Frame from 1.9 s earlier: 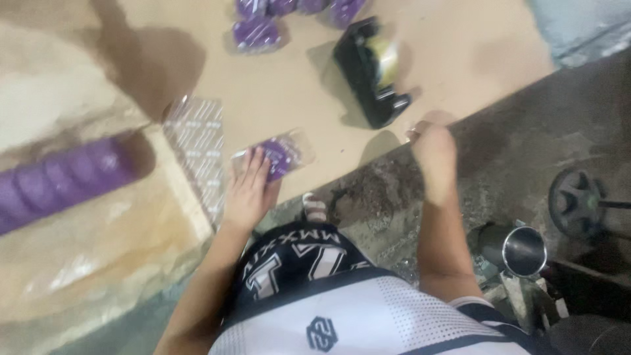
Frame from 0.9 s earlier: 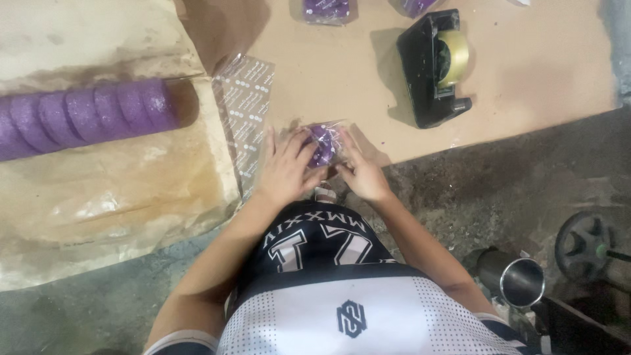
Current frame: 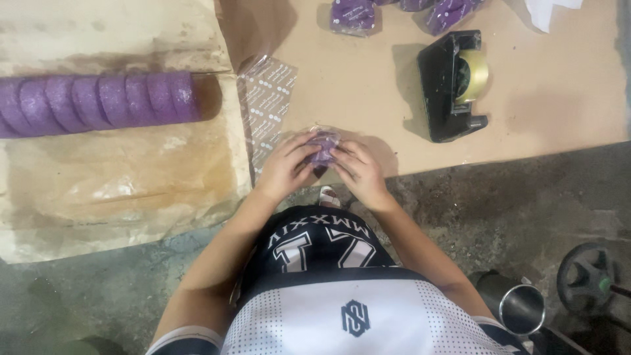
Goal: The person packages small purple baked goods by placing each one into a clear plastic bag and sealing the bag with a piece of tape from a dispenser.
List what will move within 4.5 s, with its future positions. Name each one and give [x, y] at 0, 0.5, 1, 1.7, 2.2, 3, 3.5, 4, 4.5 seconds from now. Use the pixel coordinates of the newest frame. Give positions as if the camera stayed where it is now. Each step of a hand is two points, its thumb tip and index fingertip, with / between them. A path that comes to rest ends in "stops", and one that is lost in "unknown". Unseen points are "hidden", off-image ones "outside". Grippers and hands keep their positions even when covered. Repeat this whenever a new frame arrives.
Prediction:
purple cake slice in clear wrapper: [322, 149] [321, 143] [320, 150] [326, 153] [324, 141] [325, 147] [312, 147] [311, 156] [305, 149]
left hand: [311, 166]/[316, 149] [316, 152]/[308, 115] [311, 149]/[320, 142] [309, 170]/[324, 155] [311, 159]/[323, 145] [314, 161]/[328, 137] [306, 153]/[298, 117] [305, 170]/[298, 137] [297, 164]/[286, 147]
right hand: [334, 166]/[333, 151] [329, 147]/[330, 125] [327, 162]/[326, 148] [466, 112]/[456, 116] [441, 143]/[445, 139] [326, 152]/[335, 117] [312, 154]/[311, 107] [315, 144]/[310, 136] [319, 169]/[318, 144]

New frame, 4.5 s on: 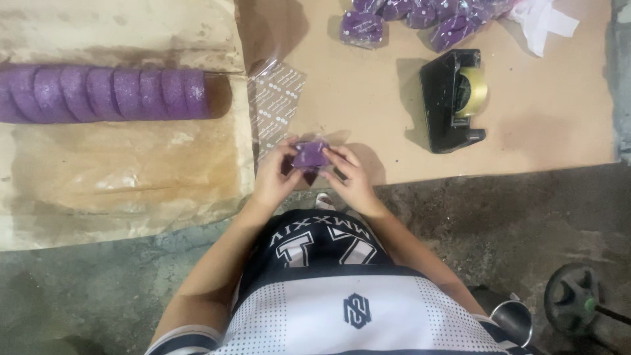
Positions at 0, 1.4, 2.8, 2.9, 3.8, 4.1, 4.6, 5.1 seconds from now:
purple cake slice in clear wrapper: [311, 155] [341, 167] [358, 157] [359, 154] [359, 98] [413, 22] stops
clear printed plastic wrapper: [276, 108] [276, 108] [276, 108] [276, 108] [276, 108] [276, 88] [282, 106] [296, 130]
left hand: [301, 169]/[292, 152] [325, 181]/[332, 154] [329, 175]/[349, 157] [328, 176]/[350, 157] [302, 169]/[293, 130] [263, 157]/[265, 129] [280, 164]/[274, 128] [283, 113]/[268, 78]
right hand: [323, 175]/[324, 151] [348, 165]/[345, 157] [353, 162]/[359, 130] [354, 163]/[367, 126] [366, 97]/[371, 85] [309, 101]/[309, 94] [292, 89]/[293, 80] [325, 94]/[332, 77]

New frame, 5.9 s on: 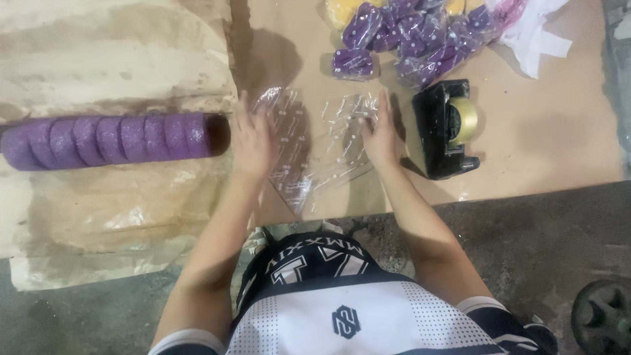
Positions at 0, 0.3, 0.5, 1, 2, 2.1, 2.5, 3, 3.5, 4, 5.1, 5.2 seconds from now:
purple cake roll slice: [196, 135] [196, 135] [196, 135] [174, 140] [337, 141] [338, 143] [337, 149] [347, 150] [350, 146] [346, 156] [345, 164] [347, 168]
clear printed plastic wrapper: [342, 146] [339, 141] [337, 141] [338, 143] [340, 137] [340, 137] [338, 139] [343, 130] [349, 134] [347, 154] [350, 162] [351, 166]
left hand: [270, 128]/[266, 107] [321, 197]/[323, 164] [320, 204]/[321, 174] [339, 216]/[344, 183] [330, 202]/[346, 190] [326, 207]/[342, 188] [327, 192]/[327, 186] [335, 160]/[334, 156] [344, 188]/[357, 154] [339, 178]/[346, 163] [340, 199]/[339, 175] [339, 199]/[338, 174]
right hand: [360, 119]/[384, 88] [349, 148]/[353, 131] [346, 159]/[348, 146] [210, 175]/[179, 131] [325, 158]/[354, 116] [325, 168]/[355, 124] [354, 185]/[355, 178] [364, 145]/[368, 144] [346, 122]/[348, 108] [354, 170]/[345, 153] [456, 175]/[451, 172] [453, 174]/[444, 183]

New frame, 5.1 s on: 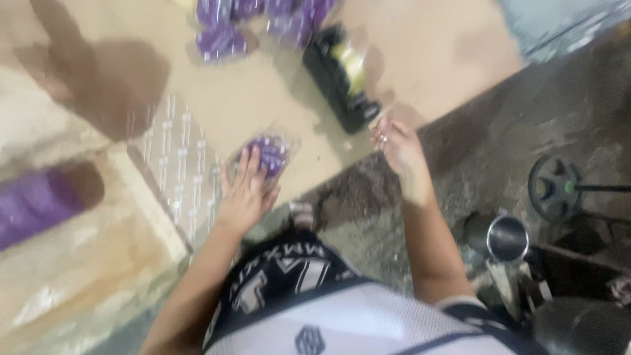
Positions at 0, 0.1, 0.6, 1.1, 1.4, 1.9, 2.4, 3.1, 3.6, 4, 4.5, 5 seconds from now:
purple cake roll slice: [266, 156] [270, 158] [265, 157] [267, 153] [264, 156] [267, 163] [268, 162] [263, 162] [267, 162] [273, 169] [279, 176] [267, 175]
clear printed plastic wrapper: [268, 154] [272, 156] [265, 155] [268, 151] [265, 154] [270, 163] [269, 162] [263, 160] [268, 165] [274, 173] [280, 182] [268, 180]
left hand: [276, 194]/[263, 171] [275, 193]/[262, 169] [275, 192]/[264, 167] [272, 164]/[249, 140] [271, 168]/[250, 139] [275, 171]/[244, 145] [266, 162]/[236, 141] [273, 178]/[257, 161] [263, 168]/[248, 141] [269, 175]/[270, 155] [265, 176]/[271, 165] [252, 182]/[253, 167]
right hand: [384, 123]/[380, 120] [382, 121]/[377, 133] [274, 168]/[269, 140] [297, 157]/[287, 125] [284, 157]/[282, 151] [285, 174]/[286, 164] [280, 171]/[284, 159] [277, 172]/[273, 161] [277, 163]/[273, 148] [280, 165]/[274, 154] [368, 93]/[367, 98] [359, 128]/[363, 124]

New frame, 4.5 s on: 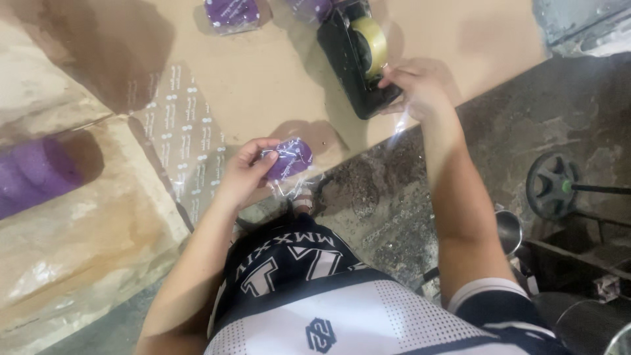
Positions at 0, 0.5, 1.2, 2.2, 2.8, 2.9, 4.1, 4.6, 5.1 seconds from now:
purple cake roll slice: [289, 159] [270, 160] [229, 175] [225, 166] [224, 167] [238, 163] [281, 163] [229, 178] [182, 191]
clear printed plastic wrapper: [290, 165] [272, 165] [230, 178] [225, 166] [223, 165] [237, 162] [281, 163] [229, 178] [182, 191]
left hand: [275, 158]/[280, 147] [264, 164]/[265, 149] [252, 185]/[263, 159] [243, 171]/[227, 150] [250, 173]/[244, 158] [246, 163]/[242, 151] [274, 178]/[272, 161] [246, 186]/[238, 168] [228, 197]/[216, 175]
right hand: [385, 75]/[382, 80] [375, 112]/[379, 107] [274, 172]/[270, 119] [258, 175]/[240, 132] [263, 166]/[255, 155] [262, 151]/[257, 132] [378, 94]/[378, 99] [355, 155]/[349, 151] [243, 182]/[234, 143]

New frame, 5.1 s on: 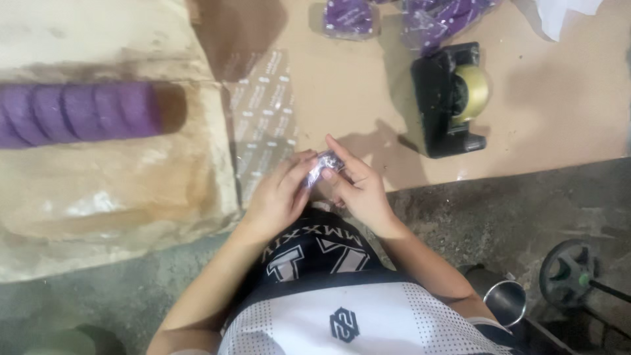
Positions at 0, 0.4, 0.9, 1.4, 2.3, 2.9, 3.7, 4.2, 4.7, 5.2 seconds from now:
purple cake roll slice: [321, 168] [309, 161] [444, 15] stops
purple cake roll slice: [141, 109] [141, 109] [141, 109] [141, 109] [141, 109] [220, 122] [314, 124] [309, 129] [328, 134] [330, 135]
clear printed plastic wrapper: [321, 168] [309, 161] [444, 15] stops
clear printed plastic wrapper: [263, 116] [263, 116] [264, 136] [256, 119] [317, 130] [348, 129] [305, 117] [303, 133] [318, 114] [325, 122]
left hand: [311, 185]/[314, 161] [302, 186]/[310, 161] [267, 180]/[264, 153] [255, 166]/[246, 143] [293, 176]/[292, 157] [320, 183]/[317, 155] [299, 184]/[306, 175] [311, 157]/[303, 102] [324, 176]/[324, 164] [324, 179]/[337, 147]
right hand: [325, 176]/[328, 138] [313, 186]/[335, 137] [379, 58]/[366, 62] [276, 141]/[275, 140] [328, 117]/[324, 102] [224, 153]/[220, 92] [332, 172]/[324, 156] [332, 189]/[320, 184] [344, 128]/[349, 132] [325, 110]/[325, 87]

